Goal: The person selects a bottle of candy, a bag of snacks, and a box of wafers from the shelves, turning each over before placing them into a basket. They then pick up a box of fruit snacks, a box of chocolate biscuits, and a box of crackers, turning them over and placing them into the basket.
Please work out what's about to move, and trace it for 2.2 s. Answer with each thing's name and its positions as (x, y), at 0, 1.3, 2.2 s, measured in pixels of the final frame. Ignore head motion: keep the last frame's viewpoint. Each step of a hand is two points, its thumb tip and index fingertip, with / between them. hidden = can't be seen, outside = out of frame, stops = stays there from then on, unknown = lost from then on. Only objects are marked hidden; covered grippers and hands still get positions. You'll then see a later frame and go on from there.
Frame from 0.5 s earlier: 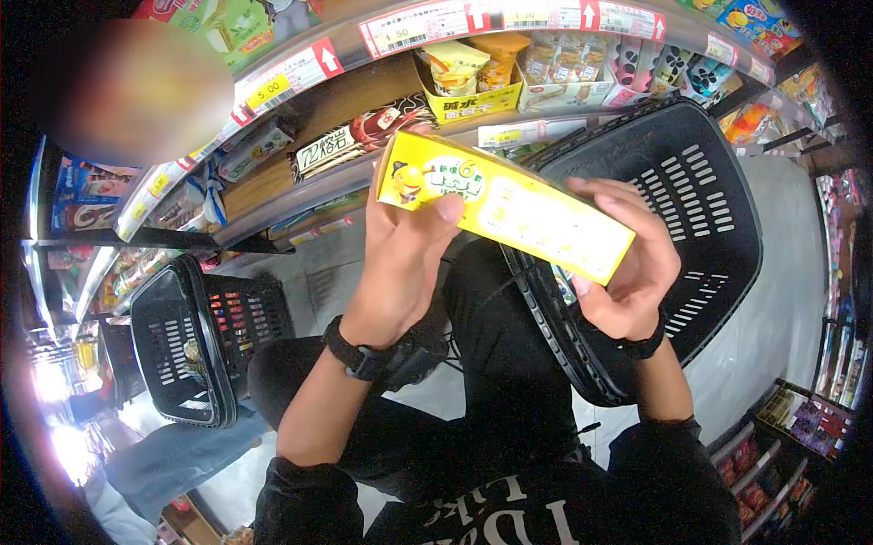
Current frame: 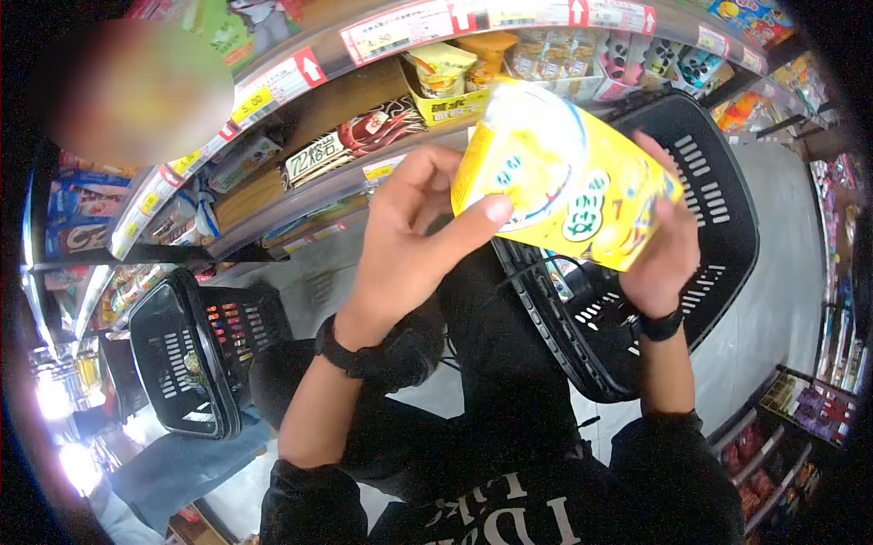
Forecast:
yellow cracker box: (563, 177) (618, 238) (527, 341)
left hand: (507, 219)/(482, 160) (571, 240)/(554, 185) (483, 328)/(476, 303)
right hand: (667, 193)/(631, 138) (647, 254)/(639, 237) (545, 348)/(550, 349)

